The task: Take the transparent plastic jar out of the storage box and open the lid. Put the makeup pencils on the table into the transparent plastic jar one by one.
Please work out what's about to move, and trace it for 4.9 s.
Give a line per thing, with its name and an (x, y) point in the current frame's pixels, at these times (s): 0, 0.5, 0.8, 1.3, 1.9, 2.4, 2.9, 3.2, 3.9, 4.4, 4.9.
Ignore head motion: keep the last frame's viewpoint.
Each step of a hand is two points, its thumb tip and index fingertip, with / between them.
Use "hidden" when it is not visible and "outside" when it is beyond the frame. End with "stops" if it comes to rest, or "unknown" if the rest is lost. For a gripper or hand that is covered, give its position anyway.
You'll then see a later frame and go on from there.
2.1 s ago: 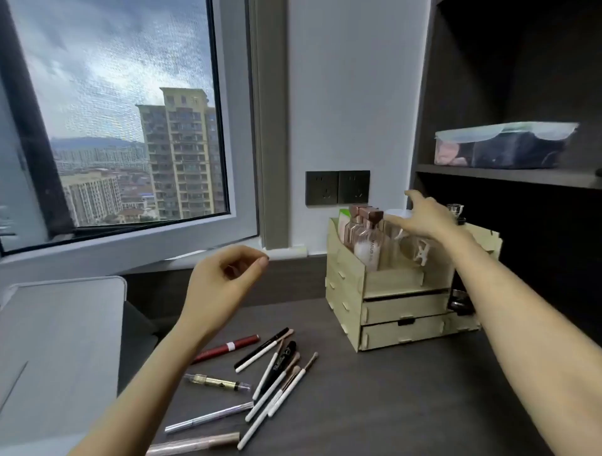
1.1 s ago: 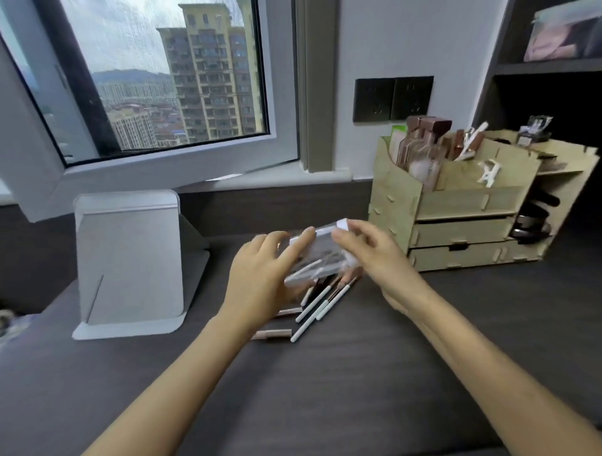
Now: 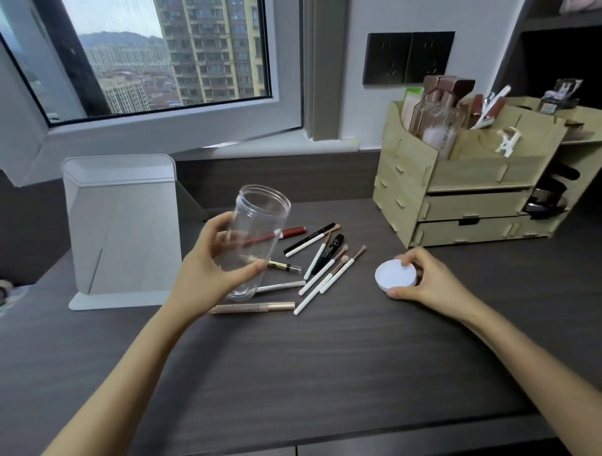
transparent plastic jar: (252, 242) (228, 237) (225, 236) (237, 238) (286, 242) (295, 253) (285, 245) (275, 242) (285, 249) stops
long white makeup brush: (321, 285) (313, 293) (314, 293) (327, 288) (296, 246) (294, 267) (283, 262) (275, 257) (286, 263) stops
white makeup brush: (343, 269) (343, 269) (343, 269) (343, 269) (343, 269) (355, 290) (357, 241) (348, 212) (283, 262) hidden hidden
white makeup brush: (323, 270) (323, 270) (323, 270) (323, 270) (323, 270) (323, 270) (323, 270) (323, 270) (323, 270) (330, 271) (316, 232)
left hand: (268, 267)/(244, 214) (252, 258)/(213, 218) (249, 257)/(209, 217) (257, 264)/(218, 215) (282, 267)/(268, 217) (292, 267)/(276, 230) (285, 267)/(263, 226) (276, 266)/(253, 225) (282, 268)/(264, 229) stops
right hand: (385, 297)/(400, 270) (335, 271)/(326, 272) (342, 271)/(343, 274) (345, 249)/(337, 253) (338, 229)/(320, 222) (372, 280)/(366, 275) (388, 233)/(386, 237) (387, 205)/(382, 207) (345, 222)/(349, 240) (367, 264)/(371, 265) (355, 217)/(353, 219)

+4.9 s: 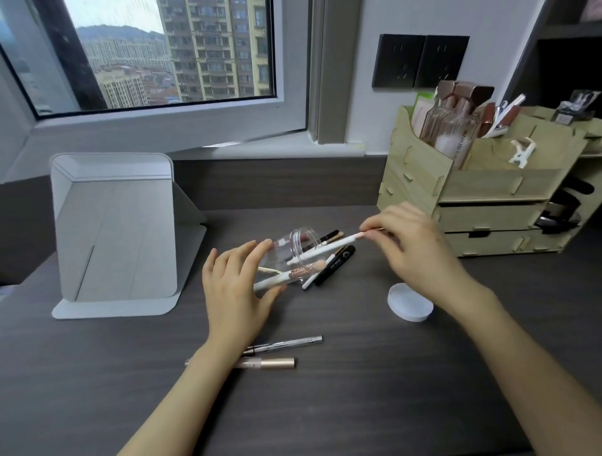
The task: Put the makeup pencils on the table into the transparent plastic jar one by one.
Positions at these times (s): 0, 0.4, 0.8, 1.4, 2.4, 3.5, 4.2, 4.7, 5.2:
transparent plastic jar: (286, 259) (282, 255) (278, 251) (279, 253) (280, 256) (271, 253) (271, 249) (273, 254) (276, 262)
long white makeup brush: (288, 276) (285, 272) (281, 269) (282, 270) (284, 272) (273, 268) (273, 266) (276, 270) hidden
white makeup brush: (327, 247) (280, 269) hidden hidden hidden hidden hidden hidden hidden
white makeup brush: (317, 272) (317, 272) (318, 267) (343, 223) (277, 266) hidden hidden hidden hidden
white makeup brush: (328, 241) (328, 241) (328, 241) (328, 241) (323, 245) (321, 216) (268, 261) hidden hidden
thick black makeup pen: (334, 265) (334, 265) (334, 265) (334, 265) (334, 265) (334, 265) (334, 265) (356, 255) (284, 267)
left hand: (284, 280)/(267, 239) (281, 280)/(262, 238) (277, 276)/(256, 236) (277, 280)/(258, 237) (277, 281)/(261, 238) (269, 278)/(250, 236) (269, 276)/(248, 233) (270, 279)/(253, 236) (275, 281)/(263, 241)
right hand: (365, 229)/(362, 231) (344, 220)/(337, 234) (333, 253)/(330, 251) (373, 214)/(372, 218) (344, 238)/(339, 236) (379, 207)/(371, 210) (330, 226)/(324, 237) (366, 263)/(362, 257) (302, 269)/(298, 257)

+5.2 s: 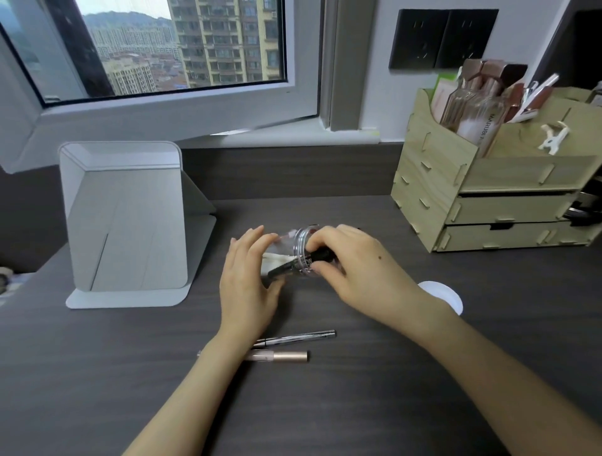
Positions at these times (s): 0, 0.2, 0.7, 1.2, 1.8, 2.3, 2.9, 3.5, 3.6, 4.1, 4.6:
transparent plastic jar: (288, 254) (288, 255) (271, 243) (255, 236) (278, 250) (255, 236) (263, 240) (279, 251) (279, 251) (276, 246) (271, 243)
thick black makeup pen: (299, 262) (279, 272) (266, 266) (258, 259) (270, 266) (249, 257) (252, 258) (266, 266) (266, 266) (261, 258) (256, 258)
thin black makeup pencil: (326, 239) (325, 240) (323, 244) (349, 237) (301, 240) (265, 236) (273, 239) (279, 243) (280, 243) (286, 246) (281, 243)
gold makeup pencil with clear cap: (279, 257) (279, 257) (279, 257) (279, 257) (279, 258) (279, 258) (329, 214) (289, 247) (273, 258) (262, 259) (258, 257)
red makeup pen with white band: (289, 231) (289, 231) (289, 231) (289, 231) (289, 231) (289, 231) (289, 231) (291, 232) (291, 232) (292, 232) (356, 208)
left hand: (287, 273)/(274, 232) (287, 274)/(275, 233) (274, 267)/(248, 228) (269, 259)/(235, 227) (281, 269)/(263, 231) (268, 259)/(232, 227) (267, 263)/(239, 227) (279, 274)/(265, 230) (279, 276)/(265, 231) (272, 275)/(257, 229) (266, 272)/(250, 229)
right hand: (315, 262)/(311, 250) (305, 261)/(300, 265) (355, 243)/(344, 224) (385, 229)/(379, 227) (297, 245)/(310, 235) (289, 256)/(294, 250) (358, 206)/(353, 205) (300, 246)/(308, 239) (297, 240)/(302, 238) (312, 226)/(309, 212) (386, 204)/(377, 195)

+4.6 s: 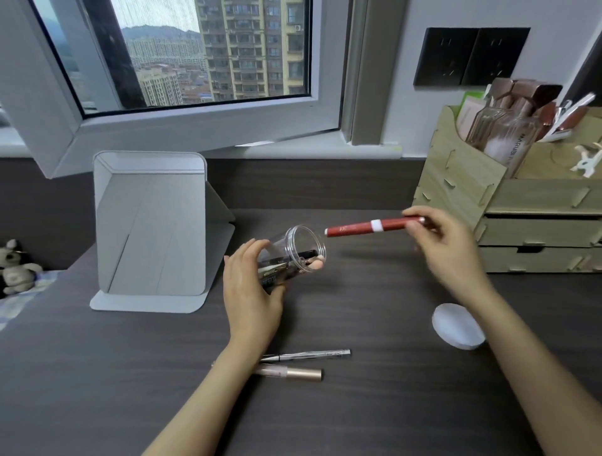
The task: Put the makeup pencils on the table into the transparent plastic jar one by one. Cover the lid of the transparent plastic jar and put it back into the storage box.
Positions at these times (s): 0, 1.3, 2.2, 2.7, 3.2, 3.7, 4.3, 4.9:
transparent plastic jar: (289, 256) (294, 257) (299, 262) (293, 256) (277, 242) (292, 262) (301, 259) (305, 265)
white round jar lid: (458, 325) (458, 325) (458, 325) (458, 325) (458, 325) (458, 325) (458, 325) (418, 289)
thick black makeup pen: (277, 275) (282, 275) (288, 279) (281, 274) (265, 262) (282, 275) (289, 277) (293, 280)
red makeup pen with white band: (376, 226) (291, 261) (294, 266) (300, 258) (283, 243) (300, 263) (309, 261) (314, 264)
silver makeup pencil: (306, 355) (306, 357) (310, 258) hidden hidden hidden hidden hidden
rose-gold makeup pen: (279, 372) (279, 372) (279, 372) (279, 372) (319, 330) (340, 243) (298, 257) (303, 262)
left hand: (282, 285)/(268, 241) (289, 286)/(275, 241) (296, 284)/(285, 242) (288, 283)/(273, 241) (273, 270)/(254, 230) (287, 282)/(277, 238) (299, 292)/(287, 242) (301, 298)/(292, 247)
right hand: (407, 222)/(398, 213) (330, 361)/(327, 342) (320, 253)/(323, 254) (335, 319)/(334, 316) (348, 320)/(344, 319) (372, 240)/(371, 237) (377, 244)/(365, 235) (392, 296)/(402, 244)

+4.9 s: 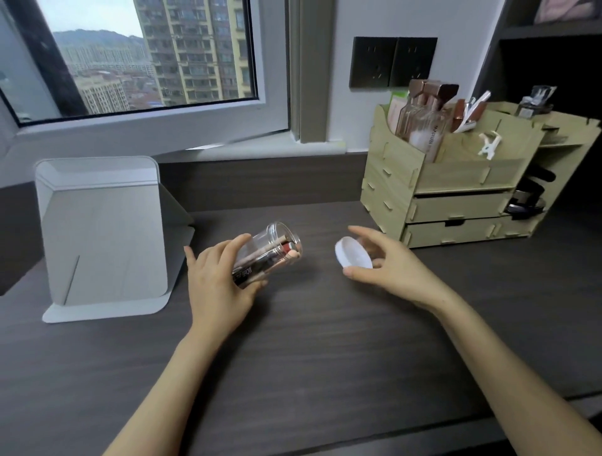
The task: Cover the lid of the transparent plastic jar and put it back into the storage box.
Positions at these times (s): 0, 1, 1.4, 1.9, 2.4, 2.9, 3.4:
transparent plastic jar: (264, 254) (261, 254) (261, 250) (272, 237) (397, 148) (491, 99) (470, 131)
white round jar lid: (353, 255) (234, 233) (223, 224) (260, 203) (458, 39) (530, 8) (498, 68)
thick black makeup pen: (254, 269) (254, 263) (251, 262) (264, 251) (385, 165) (471, 117) (459, 141)
left hand: (264, 285)/(250, 238) (263, 280)/(247, 230) (269, 279)/(246, 231) (289, 268)/(259, 218) (360, 157)/(329, 123) (317, 188)/(306, 179) (310, 200)/(299, 188)
right hand: (342, 272)/(348, 226) (263, 218)/(276, 228) (269, 230)/(263, 192) (277, 213)/(282, 198) (403, 84)/(412, 69) (480, 45)/(511, 27) (451, 101)/(486, 93)

